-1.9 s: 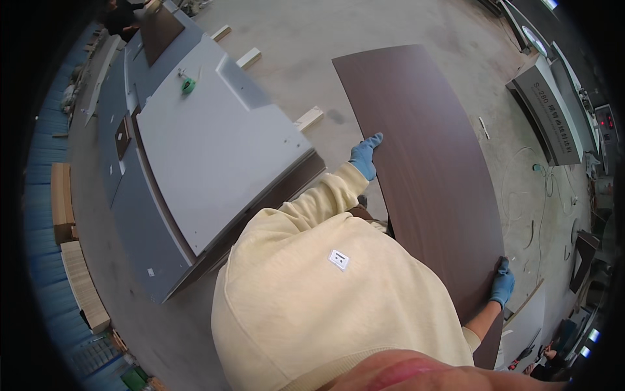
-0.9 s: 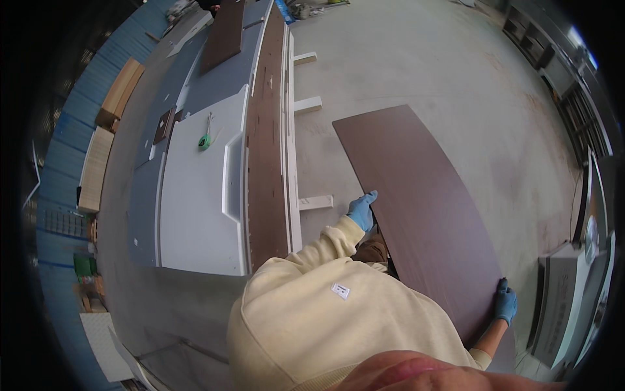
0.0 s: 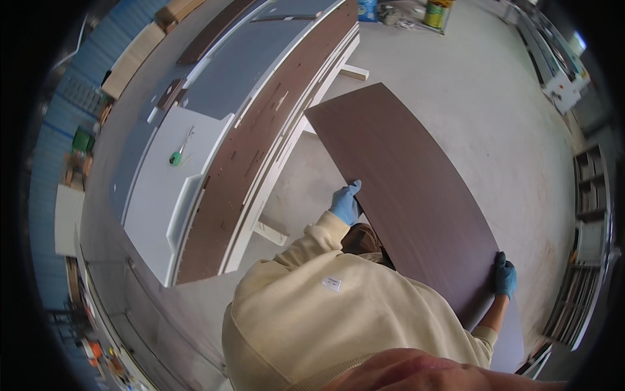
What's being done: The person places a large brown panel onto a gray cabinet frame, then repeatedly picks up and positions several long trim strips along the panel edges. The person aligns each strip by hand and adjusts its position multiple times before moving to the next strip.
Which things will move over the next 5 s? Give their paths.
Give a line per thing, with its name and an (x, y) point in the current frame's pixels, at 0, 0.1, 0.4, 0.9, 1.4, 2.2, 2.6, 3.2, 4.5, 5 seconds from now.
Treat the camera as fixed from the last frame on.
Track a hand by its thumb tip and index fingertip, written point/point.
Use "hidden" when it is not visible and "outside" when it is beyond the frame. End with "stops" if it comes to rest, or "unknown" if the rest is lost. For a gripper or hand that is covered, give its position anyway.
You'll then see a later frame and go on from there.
large brown wood-grain panel: (435, 235) (436, 198) (419, 127) (379, 52) (332, 21) (301, 22) (293, 27) (301, 14) (295, 24) (296, 10)
left hand: (358, 180)/(362, 177) (353, 161)/(356, 157) (343, 115)/(343, 115) (316, 71)/(315, 73) (300, 56)/(301, 59) (287, 49)/(289, 53) (293, 45)/(295, 51) (287, 47)/(290, 50) (287, 38)/(288, 41) (286, 24)/(286, 27)
right hand: (502, 253)/(500, 268) (505, 209)/(507, 226) (488, 122)/(496, 139) (414, 31)/(427, 39) outside (287, 7)/(291, 8) (287, 10)/(291, 10) outside outside outside

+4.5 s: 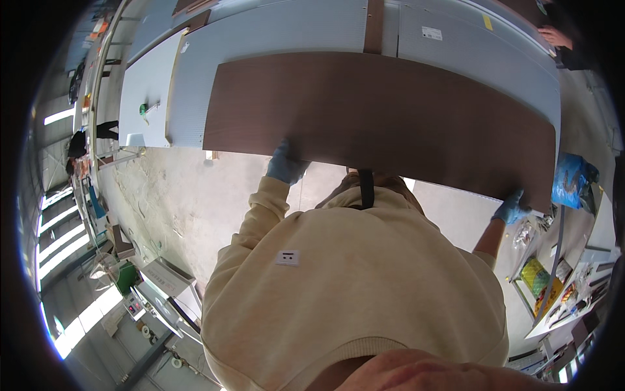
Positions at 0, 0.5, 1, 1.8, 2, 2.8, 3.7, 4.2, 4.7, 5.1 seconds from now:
large brown wood-grain panel: (376, 110) (394, 114) (416, 92) (457, 88) (465, 82) (496, 179) (212, 281) (283, 243) (306, 194) (322, 162)
left hand: (283, 137)/(296, 132) (279, 141)/(293, 131) (281, 104)/(265, 103) (443, 101)/(448, 75) (449, 85)/(448, 61) (451, 259)/(450, 194) (146, 270)/(143, 250) (265, 258)/(276, 245) (290, 233)/(308, 222) (302, 206)/(319, 199)
right hand: (521, 188)/(529, 206) (513, 186)/(511, 175) (555, 152)/(550, 146) (548, 169)/(532, 143) (458, 124)/(424, 109) (411, 148)/(394, 125) (242, 295)/(272, 269) (309, 231)/(341, 209) (328, 144)/(355, 139) (332, 102)/(353, 95)

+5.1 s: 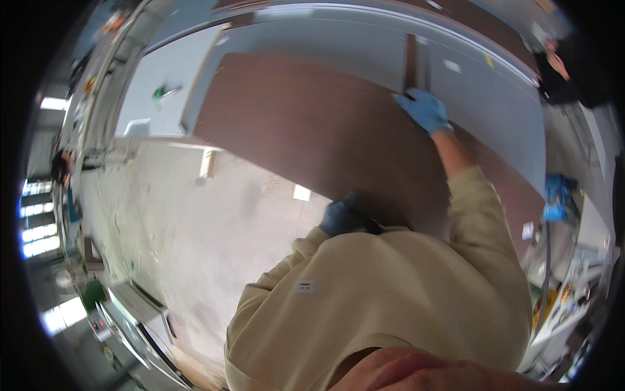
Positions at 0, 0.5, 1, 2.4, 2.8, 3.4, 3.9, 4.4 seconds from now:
large brown wood-grain panel: (376, 152) (424, 146) (438, 132) (414, 128) (416, 126) (426, 126) (434, 128) (439, 126)
left hand: (352, 195)/(363, 194) (397, 169)/(411, 184) (431, 161)/(433, 172) (418, 171)/(423, 176) (421, 169)/(424, 174) (338, 145)/(346, 144) (343, 142)/(347, 148) (353, 142)/(361, 158)
right hand: (394, 97)/(406, 98) (414, 91)/(419, 95) (432, 87)/(437, 90) (481, 144)/(494, 138) (481, 142)/(494, 137) (479, 142)/(494, 138) (482, 142)/(496, 139) (487, 144)/(501, 140)

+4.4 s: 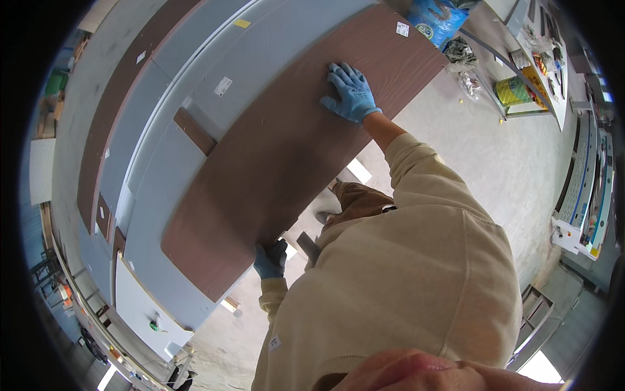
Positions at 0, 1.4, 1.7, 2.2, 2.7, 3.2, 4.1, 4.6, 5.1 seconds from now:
large brown wood-grain panel: (275, 152) (253, 188) (251, 188) (255, 184) (255, 183) (262, 174) (321, 118) stops
left hand: (253, 242)/(272, 238) (234, 268)/(242, 261) (237, 269)/(243, 262) (236, 267)/(242, 260) (236, 265)/(242, 259) (259, 244)/(234, 250) (480, 155)/(479, 132) (483, 104)/(472, 90) (489, 54)/(479, 46)
right hand: (325, 99)/(331, 76) (314, 200)/(286, 183) (314, 201)/(285, 186) (313, 198)/(288, 183) (316, 195)/(288, 181) (316, 199)/(289, 186) (549, 123)/(562, 123) (525, 65)/(523, 66) (512, 44)/(506, 50)

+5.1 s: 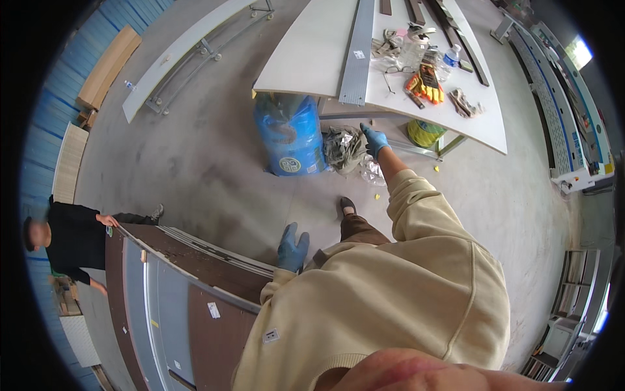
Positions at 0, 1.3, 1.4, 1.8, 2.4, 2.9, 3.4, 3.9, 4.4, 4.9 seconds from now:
long gray patterned strip: (362, 34) (359, 46) (359, 47) (346, 43) (170, 94) (134, 279) (138, 320) (149, 348) (160, 354) (171, 348)
left hand: (307, 235)/(296, 225) (340, 110)/(341, 113) (346, 108)/(347, 111) (357, 104)/(357, 105) (221, 110)/(226, 109) (174, 234)/(180, 229) (171, 286)/(174, 283) (175, 325)/(178, 321) (199, 335)/(203, 352) (198, 331)/(201, 350)
right hand: (360, 124)/(363, 133) (357, 143)/(355, 157) (359, 142)/(357, 157) (369, 145)/(369, 159) (301, 120)/(310, 124) (224, 169)/(228, 164) (179, 220)/(186, 211) (169, 264)/(175, 254) (179, 284)/(182, 277) (183, 292)/(183, 282)

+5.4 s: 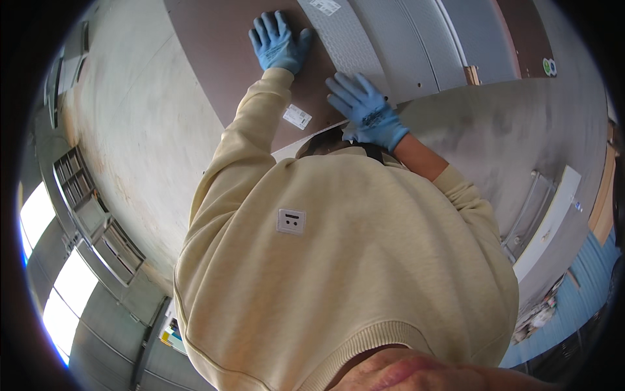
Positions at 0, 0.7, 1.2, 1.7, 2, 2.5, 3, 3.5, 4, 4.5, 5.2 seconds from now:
large brown wood-grain panel: (229, 24) (251, 60) (247, 58) (232, 33) (228, 25) (223, 2) stops
long gray patterned strip: (314, 3) outside outside outside outside outside outside outside (317, 12) outside outside
left hand: (308, 33)/(278, 12) (287, 144)/(258, 126) (282, 146)/(259, 127) (276, 149)/(256, 132) (278, 151)/(256, 133) (306, 94)/(277, 73) unknown
right hand: (344, 130)/(332, 96) (339, 121)/(326, 99) (338, 120)/(325, 101) (336, 123)/(326, 103) (335, 127)/(328, 106) (344, 55)/(359, 29) (340, 58)/(348, 31) (338, 57)/(349, 30) (360, 118)/(352, 85) stops

